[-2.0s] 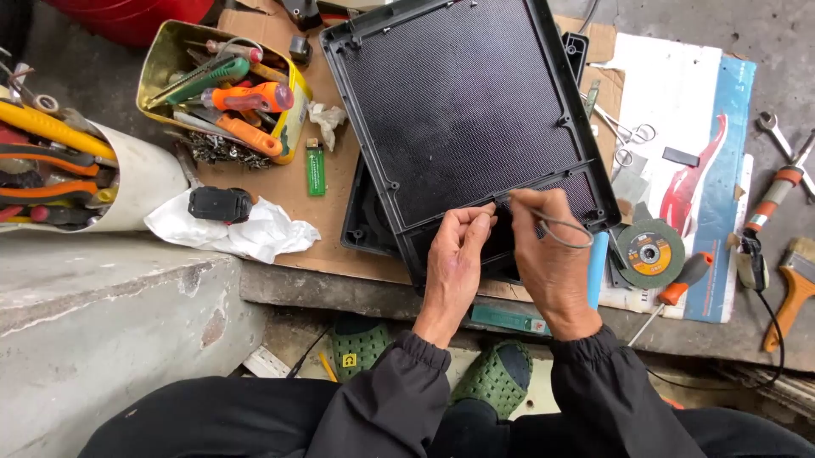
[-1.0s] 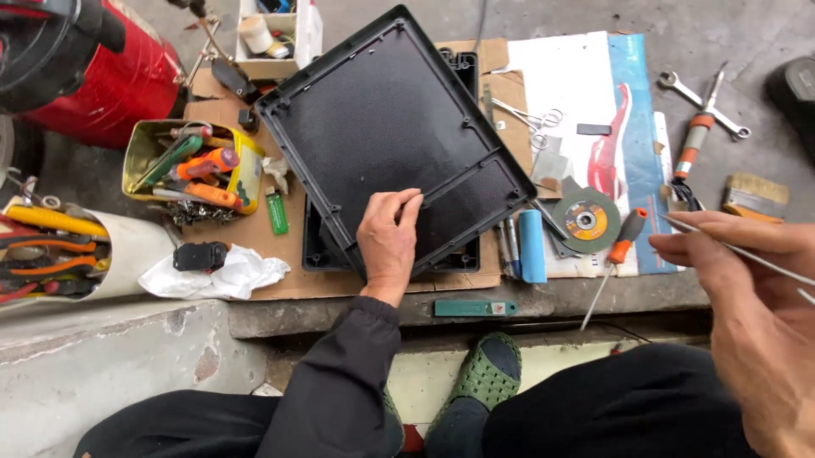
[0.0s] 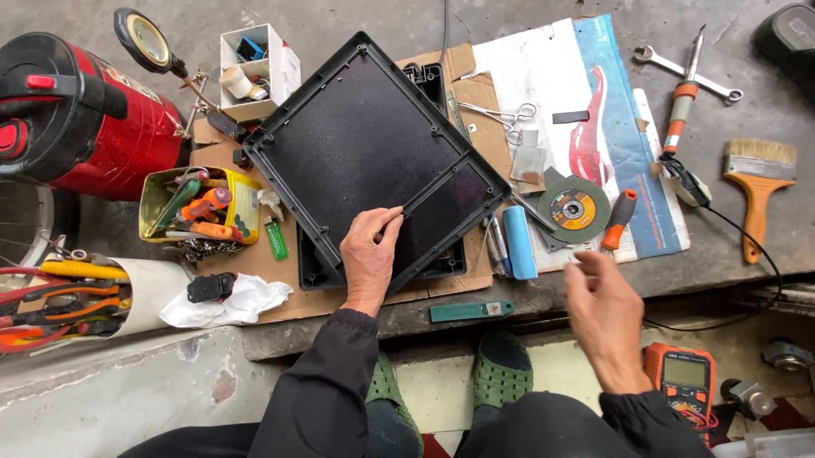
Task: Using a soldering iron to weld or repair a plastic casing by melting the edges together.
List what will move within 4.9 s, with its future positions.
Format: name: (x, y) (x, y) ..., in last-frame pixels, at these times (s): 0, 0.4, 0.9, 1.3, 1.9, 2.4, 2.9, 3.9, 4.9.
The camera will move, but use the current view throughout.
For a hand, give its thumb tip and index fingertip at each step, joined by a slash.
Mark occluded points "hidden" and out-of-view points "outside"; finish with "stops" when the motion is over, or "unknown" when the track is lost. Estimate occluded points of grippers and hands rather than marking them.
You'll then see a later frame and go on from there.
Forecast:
black plastic casing cover: (376, 163) (376, 163) (375, 164) (376, 166) (369, 172) (359, 174) (351, 178) stops
orange and black screwdriver: (613, 237) (613, 237) (613, 237) (614, 238) (625, 231) (469, 187) (400, 199) (360, 217) (371, 207)
right hand: (568, 270)/(575, 254) (576, 280)/(588, 272) (622, 250)/(631, 249) (606, 245)/(624, 249) (613, 248)/(614, 247) (424, 193)/(430, 192) (376, 212)/(391, 176) (338, 212)/(340, 165) (355, 218)/(353, 191)

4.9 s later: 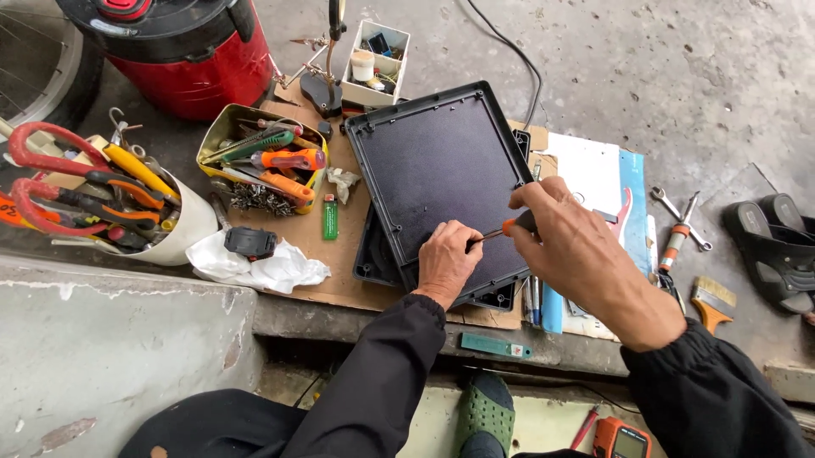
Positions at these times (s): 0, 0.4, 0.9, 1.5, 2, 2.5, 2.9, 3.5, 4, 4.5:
black plastic casing cover: (442, 191) (442, 189) (445, 188) (445, 188) (445, 186) (445, 185) (445, 185) (448, 186) (463, 184) (473, 190)
orange and black screwdriver: (512, 226) (512, 226) (517, 229) (515, 232) (520, 230) (522, 231) (517, 233) (550, 240) (671, 328) (648, 316)
right hand: (513, 230)/(513, 208) (511, 227)/(513, 208) (525, 243)/(521, 229) (519, 242)/(522, 230) (527, 239)/(529, 221) (522, 236)/(530, 218) (523, 239)/(530, 213) (552, 242)/(568, 233) (700, 344)/(699, 352) (658, 329)/(665, 330)

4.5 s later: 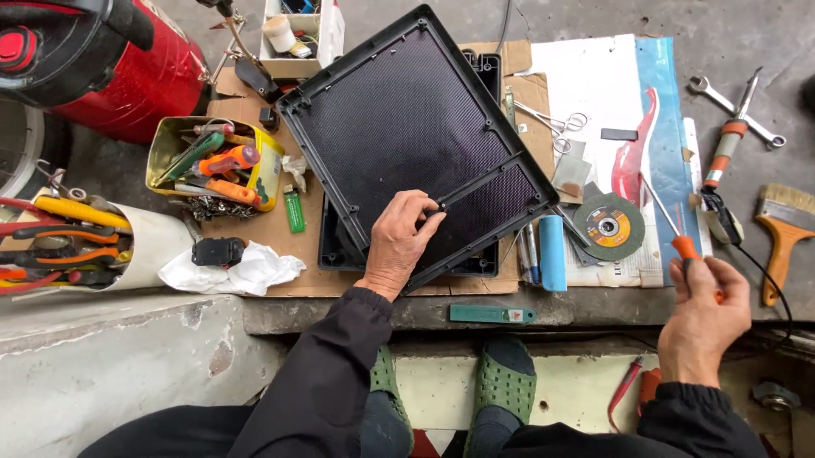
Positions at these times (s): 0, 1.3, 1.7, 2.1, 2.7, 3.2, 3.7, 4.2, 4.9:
black plastic casing cover: (413, 146) (417, 164) stops
orange and black screwdriver: (685, 248) (686, 226) stops
small black plastic fragment: hidden hidden hidden hidden hidden (485, 186) (476, 208) (479, 187) (477, 181)
left hand: (440, 213)/(433, 212) (432, 226)/(429, 225) (453, 222)/(451, 217) (466, 182)/(455, 182) (471, 180)/(458, 182) (471, 189)/(471, 183) (476, 206)/(483, 202) (448, 193)/(453, 192) (444, 196)/(447, 182)
right hand: (697, 263)/(707, 263) (527, 199)/(558, 165) (536, 162)/(547, 129) (487, 197)/(483, 184) (483, 190)/(478, 186) (490, 190)/(487, 191) (477, 214)/(474, 216) (486, 195)/(484, 186) (486, 186)/(483, 180)

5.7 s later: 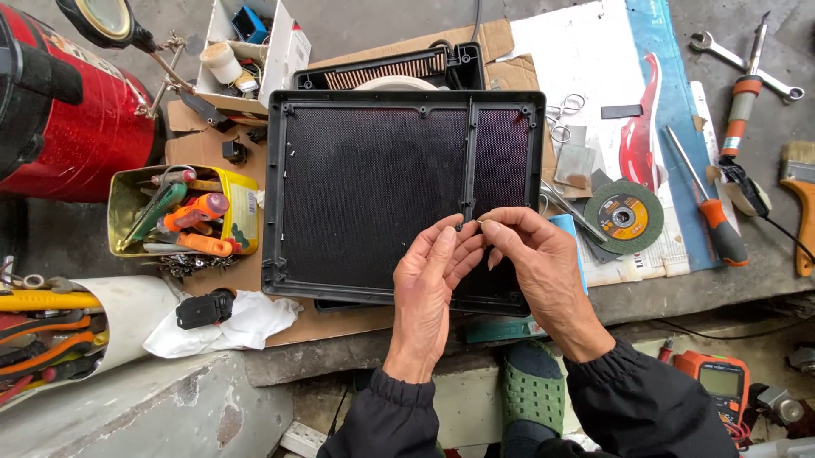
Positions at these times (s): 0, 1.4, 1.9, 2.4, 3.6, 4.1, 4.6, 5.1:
small black plastic fragment: (479, 225) (477, 237) (480, 238) (483, 241) (482, 240) (478, 240) (465, 200) (464, 199)
left hand: (450, 231)/(459, 215) (474, 245)/(473, 224) (478, 247)/(476, 225) (478, 249)/(479, 232) (476, 242)/(483, 231) (473, 241)/(476, 234) (429, 233)/(430, 228) (431, 235)/(435, 233)
right hand: (492, 223)/(485, 217) (486, 237)/(481, 233) (488, 239)/(485, 239) (491, 242)/(488, 244) (493, 235)/(488, 238) (487, 234)/(484, 237) (473, 198)/(468, 199) (474, 198)/(468, 197)

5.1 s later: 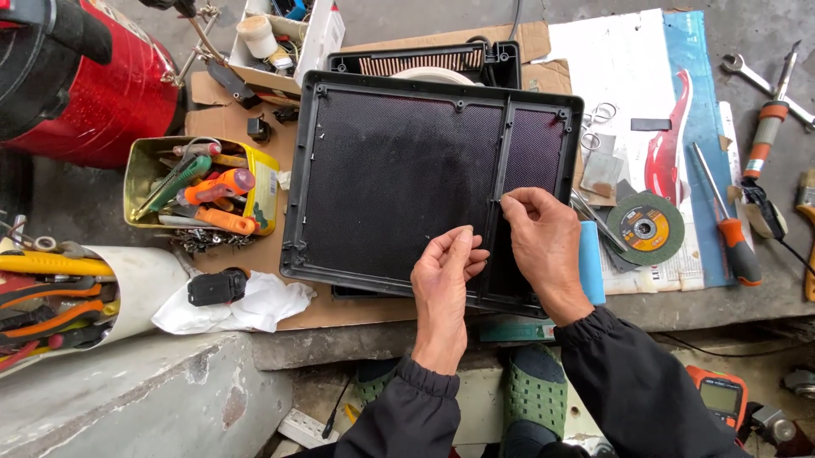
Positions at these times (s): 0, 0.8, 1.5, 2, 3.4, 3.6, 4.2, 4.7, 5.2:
orange and grey soldering iron: (768, 127) (768, 127) (768, 127) (768, 127) (768, 127) (768, 127) (768, 127) (768, 127) (796, 126)
left hand: (469, 232)/(469, 231) (474, 233)/(475, 229) (475, 231)/(476, 228) (484, 233)/(484, 230) (477, 235)/(479, 230) (476, 235)/(478, 230) (479, 232)/(479, 225) (510, 280)/(506, 272) (541, 272)/(535, 265)
right hand: (509, 200)/(503, 198) (511, 200)/(506, 199) (509, 207)/(501, 196) (504, 199)/(501, 194) (501, 197)/(498, 199) (502, 199)/(497, 201) (602, 230)/(575, 222) outside/(812, 192) (792, 148)/(783, 153)

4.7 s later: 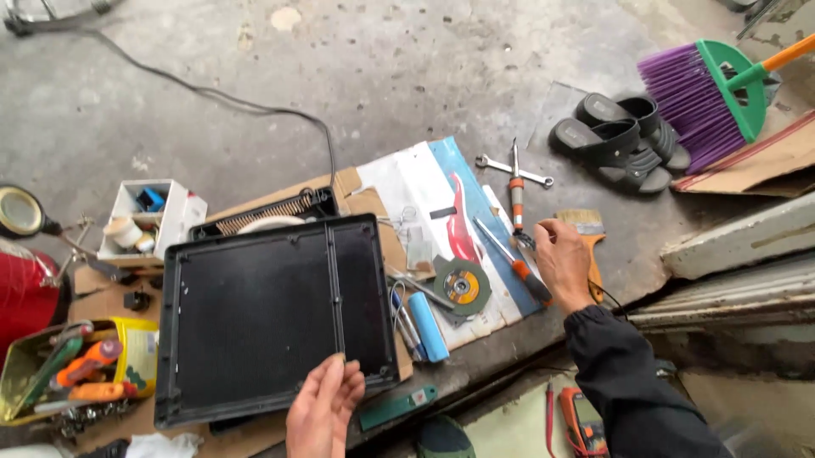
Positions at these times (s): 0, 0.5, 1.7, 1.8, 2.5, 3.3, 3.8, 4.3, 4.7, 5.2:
orange and grey soldering iron: (516, 193) (528, 192) (501, 434) (495, 441) (400, 341) (408, 340) (405, 340) (407, 348) stops
left hand: (336, 364)/(341, 358) (369, 349)/(374, 345) outside/(518, 422) outside/(499, 416) (318, 335)/(321, 333) (333, 312)/(335, 311) (326, 306)/(330, 301) (336, 324)/(337, 319) (342, 316)/(339, 316) (335, 310)/(328, 307)
right hand: (540, 229)/(535, 233) (530, 206)/(532, 209) outside/(557, 398) outside/(536, 400) (404, 355)/(400, 336) (416, 356)/(413, 337) (414, 356)/(413, 337) (417, 363)/(418, 341) (418, 367)/(418, 345) (410, 364)/(409, 344)

